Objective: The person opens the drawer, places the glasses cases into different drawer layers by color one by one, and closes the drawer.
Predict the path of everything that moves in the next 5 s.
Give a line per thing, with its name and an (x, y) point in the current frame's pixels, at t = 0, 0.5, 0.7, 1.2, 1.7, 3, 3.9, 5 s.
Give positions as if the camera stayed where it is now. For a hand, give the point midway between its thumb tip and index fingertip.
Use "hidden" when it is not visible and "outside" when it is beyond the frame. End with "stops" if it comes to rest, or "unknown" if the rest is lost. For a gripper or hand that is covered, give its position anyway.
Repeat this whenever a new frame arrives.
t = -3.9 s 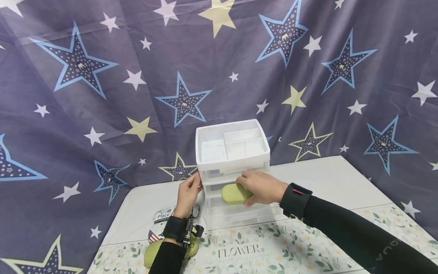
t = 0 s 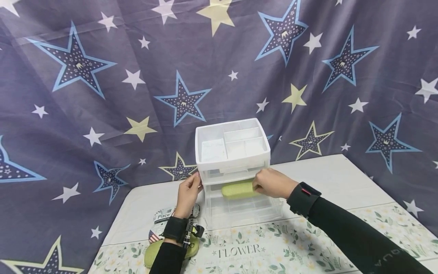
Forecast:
green glasses case: (243, 190) (242, 189) (242, 188) (244, 188) (253, 187) stops
left hand: (193, 172) (192, 172) (192, 171) (192, 172) (193, 172) (193, 172) (184, 187) (172, 243)
right hand: (249, 191) (249, 190) (249, 191) (246, 185) (254, 172) (259, 167) stops

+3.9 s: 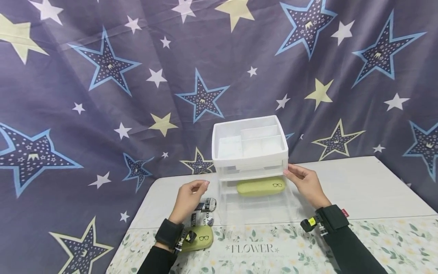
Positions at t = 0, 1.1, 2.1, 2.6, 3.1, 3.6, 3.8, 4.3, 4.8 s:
green glasses case: (190, 239) (189, 239) (190, 239) (189, 235) (188, 210) (197, 190) (208, 184) (233, 182) (251, 183)
left hand: (201, 182) (188, 234) (188, 238) (185, 234) (182, 211) (192, 192) (202, 186) (225, 183) (242, 185)

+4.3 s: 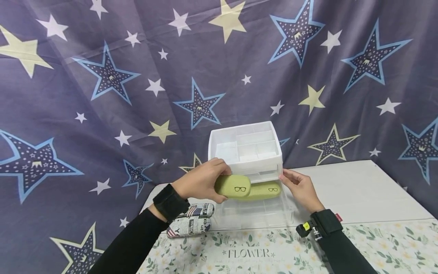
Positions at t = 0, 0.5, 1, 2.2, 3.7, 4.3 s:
green glasses case: (228, 186) (246, 188) (259, 193) (263, 197) (264, 202) (264, 203)
left hand: (220, 187) (237, 189) (249, 194) (254, 198) (254, 205) (254, 205)

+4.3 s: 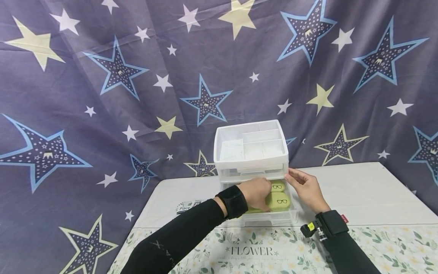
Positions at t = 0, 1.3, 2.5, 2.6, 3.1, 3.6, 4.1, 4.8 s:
green glasses case: (269, 202) (263, 205) (254, 201) stops
left hand: (259, 204) (266, 198) (250, 214) (250, 214) (252, 213) (252, 213) (252, 212) (250, 206)

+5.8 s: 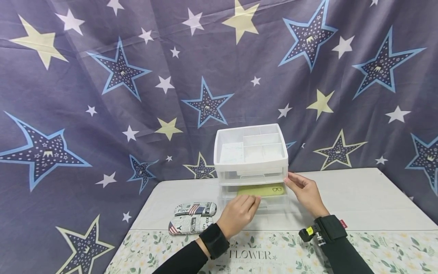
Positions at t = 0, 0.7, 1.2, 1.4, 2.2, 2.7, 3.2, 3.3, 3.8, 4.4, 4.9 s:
left hand: (249, 198) (249, 192) (248, 188) (249, 187) (248, 185) (248, 186) (248, 186) (248, 186) (251, 195) stops

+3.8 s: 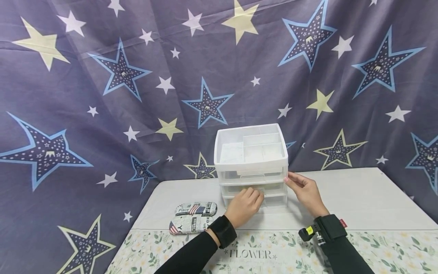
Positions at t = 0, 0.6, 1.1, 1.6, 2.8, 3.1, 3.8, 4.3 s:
left hand: (251, 194) (249, 196) (251, 196) (252, 196) (250, 201) (250, 202) (251, 207) (252, 212)

